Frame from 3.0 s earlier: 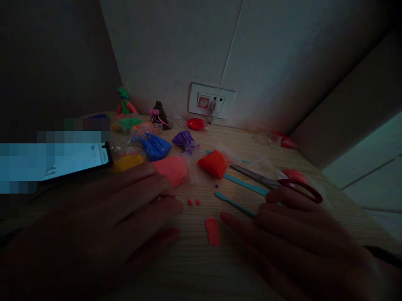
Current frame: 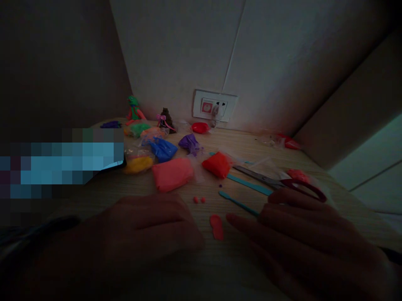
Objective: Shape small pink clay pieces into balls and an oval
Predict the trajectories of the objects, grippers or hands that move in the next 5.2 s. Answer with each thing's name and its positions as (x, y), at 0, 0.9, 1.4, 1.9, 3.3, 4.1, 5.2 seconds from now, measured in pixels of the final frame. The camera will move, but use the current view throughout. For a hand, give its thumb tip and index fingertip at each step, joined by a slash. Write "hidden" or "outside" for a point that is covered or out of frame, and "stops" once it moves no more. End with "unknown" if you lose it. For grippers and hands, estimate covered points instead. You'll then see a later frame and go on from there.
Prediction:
left hand: (181, 234)/(190, 254) (189, 244)/(212, 250) (181, 229)/(171, 238) (171, 214)/(169, 234) (170, 216)/(169, 237) (170, 214)/(173, 234) (166, 216)/(167, 238)
right hand: (256, 231)/(232, 229) (222, 266)/(222, 270) (201, 276)/(189, 241) (228, 267)/(199, 257) (229, 274)/(197, 258) (229, 269)/(197, 252) (228, 279)/(196, 254)

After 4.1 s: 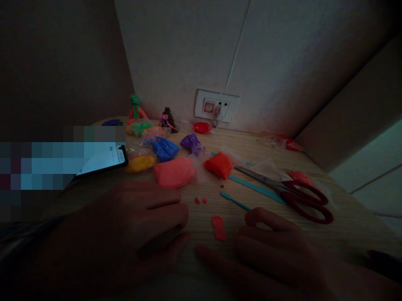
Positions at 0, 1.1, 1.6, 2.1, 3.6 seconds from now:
left hand: (171, 214)/(174, 234) (168, 215)/(169, 238) (172, 212)/(171, 235) (179, 213)/(172, 238) (175, 209)/(172, 240)
right hand: (231, 270)/(199, 252) (230, 280)/(197, 254) (231, 278)/(197, 253) (235, 295)/(193, 255) (220, 284)/(188, 251)

